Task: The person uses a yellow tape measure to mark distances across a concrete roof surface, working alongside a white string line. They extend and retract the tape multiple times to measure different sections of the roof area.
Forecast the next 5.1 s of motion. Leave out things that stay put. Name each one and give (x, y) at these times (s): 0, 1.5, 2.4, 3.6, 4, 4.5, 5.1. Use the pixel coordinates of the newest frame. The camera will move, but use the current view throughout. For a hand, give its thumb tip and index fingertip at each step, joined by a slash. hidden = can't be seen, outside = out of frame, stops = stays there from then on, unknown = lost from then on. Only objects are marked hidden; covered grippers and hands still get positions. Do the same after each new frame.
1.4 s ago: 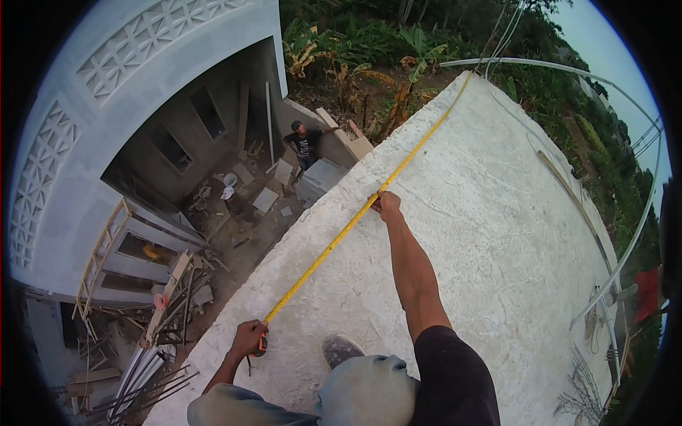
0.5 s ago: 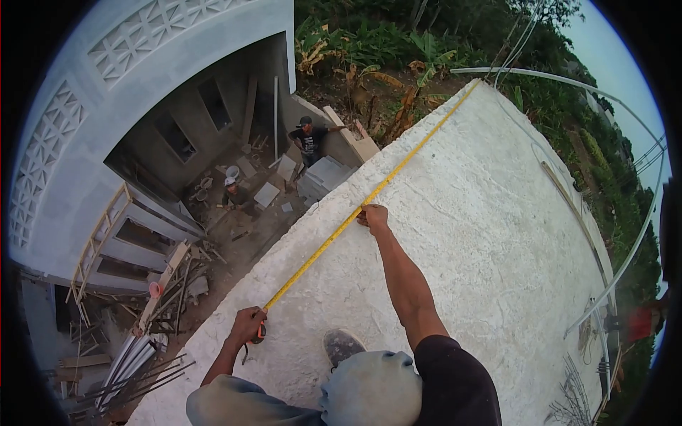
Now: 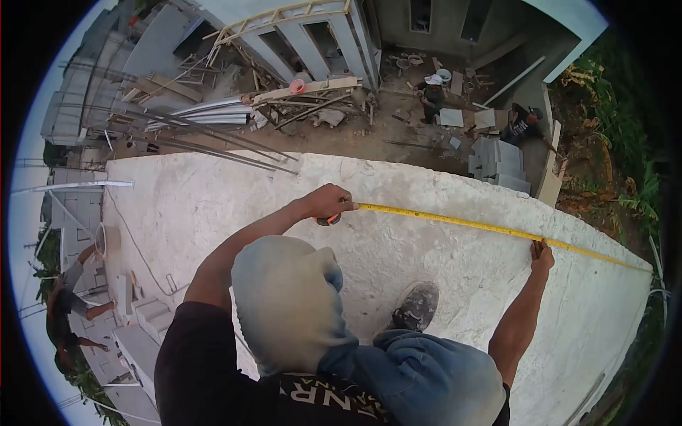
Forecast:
yellow tape measure with orange case: (331, 215) (252, 189) (269, 188) (262, 183) (266, 181) (282, 184) (268, 179)
left hand: (354, 207)/(342, 209) (265, 179)/(252, 184) (266, 180)/(256, 178) (272, 181)/(265, 184) (274, 181)/(270, 182) (277, 177)/(270, 179) (270, 183)/(267, 188)
right hand: (543, 239)/(540, 238) (551, 243)/(545, 241) (548, 239)/(544, 239) (510, 280)/(515, 280) (505, 355)/(506, 328) outside/(511, 413) outside

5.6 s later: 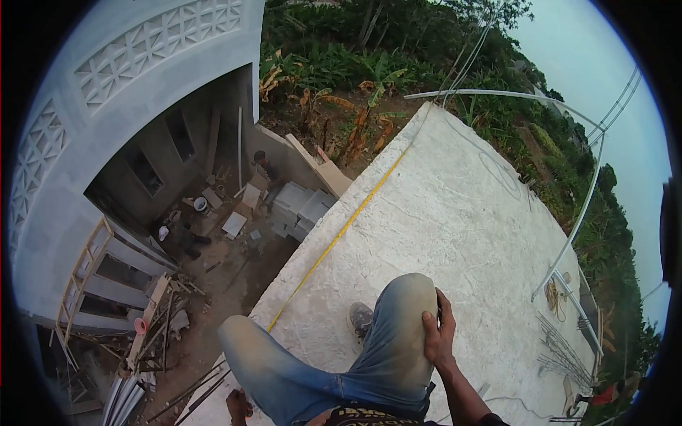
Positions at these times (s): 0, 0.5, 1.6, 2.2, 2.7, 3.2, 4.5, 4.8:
yellow tape measure with orange case: (244, 404) (240, 405) (229, 395) (228, 393) outside outside (567, 346) (581, 340)
left hand: (240, 392)/(243, 399) (236, 392)/(239, 399) (231, 388)/(230, 392) (230, 387)/(230, 393) (245, 421)/(245, 424) outside (568, 309)/(569, 321) (568, 304)/(565, 313)
right hand: (427, 313)/(437, 291) (427, 314)/(437, 291) (435, 302)/(437, 282) (425, 304)/(424, 284) (405, 277)/(401, 283) (481, 367)/(486, 356) (608, 310)/(577, 337) (593, 307)/(581, 321)

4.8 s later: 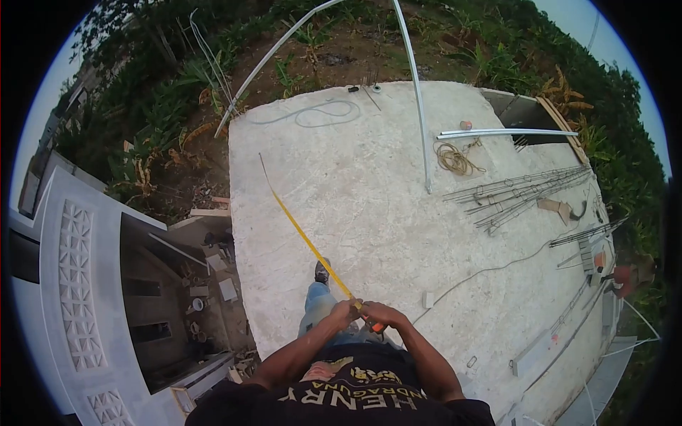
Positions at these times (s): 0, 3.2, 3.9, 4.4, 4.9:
yellow tape measure with orange case: (375, 323) (474, 132) (465, 117) (458, 106) (450, 96)
left hand: (356, 298)/(361, 301) (410, 106)/(411, 109) unknown
right hand: (360, 310)/(362, 315) (485, 163)/(489, 174) unknown

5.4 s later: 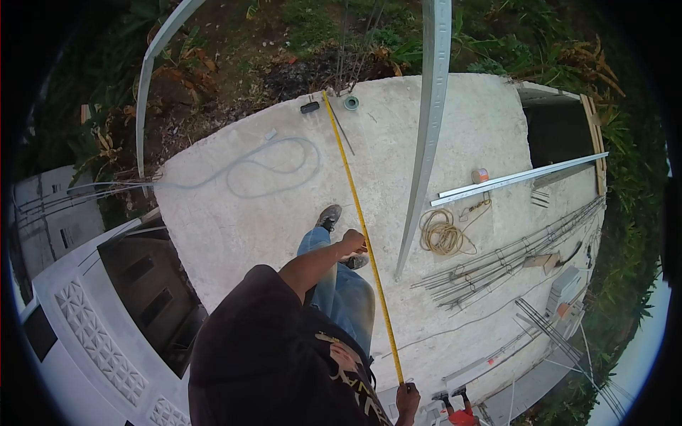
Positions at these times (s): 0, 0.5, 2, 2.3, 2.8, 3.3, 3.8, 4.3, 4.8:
yellow tape measure with orange case: (405, 392) (396, 387) (409, 400) (403, 386) (401, 382) (398, 382) stops
left hand: (366, 238)/(369, 241) (325, 239)/(321, 237) (406, 369)/(405, 365) (400, 355)/(404, 351) (391, 341)/(392, 336) (388, 332)/(383, 330) (385, 318)/(385, 316) (381, 315)/(381, 314) (387, 326)/(387, 324)
right hand: (403, 384)/(404, 386) (394, 383)/(394, 386) (406, 396)/(406, 396) (403, 385)/(403, 385) (400, 376)/(400, 377) (398, 376)/(398, 376) (395, 376)/(395, 376) stops

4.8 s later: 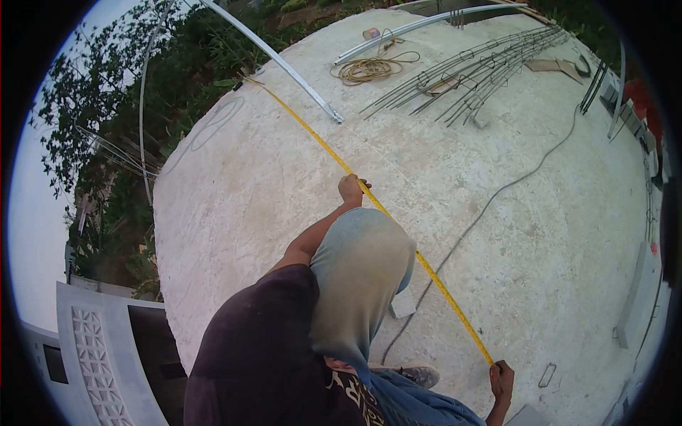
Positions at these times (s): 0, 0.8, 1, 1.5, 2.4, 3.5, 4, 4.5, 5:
yellow tape measure with orange case: (497, 370) (507, 373) (512, 371) (548, 334) hidden outside outside outside outside
left hand: (355, 175)/(358, 177) (371, 185)/(375, 189) (372, 186)/(376, 188) (340, 137)/(347, 139) (219, 53)/(232, 56) (229, 35)/(233, 37) (205, 39)/(208, 40) stops
right hand: (496, 368)/(495, 370) (504, 370)/(504, 371) (509, 368)/(508, 369) (542, 332)/(544, 338) unknown

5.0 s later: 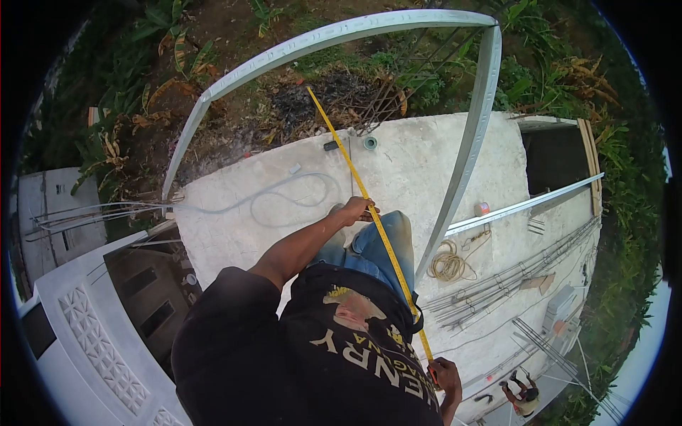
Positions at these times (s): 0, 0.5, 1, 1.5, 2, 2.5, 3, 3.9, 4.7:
yellow tape measure with orange case: (436, 372) (427, 383) (431, 374) (438, 387) (427, 391) (415, 384) (397, 404) (404, 415) (411, 420)
left hand: (371, 201)/(374, 205) (377, 213)/(379, 219) (376, 202)/(378, 206) (388, 221)/(389, 225) (388, 249)/(388, 251) (388, 272)/(384, 277) (396, 324)/(395, 318) (402, 408)/(404, 403) (411, 400)/(411, 397)
right hand: (433, 363)/(430, 369) (424, 375)/(421, 382) (429, 365)/(426, 372) (435, 379)/(432, 386) (425, 384)/(423, 390) (415, 378)/(414, 380) (395, 399)/(396, 401) (404, 412)/(405, 413) (411, 420)/(411, 419)

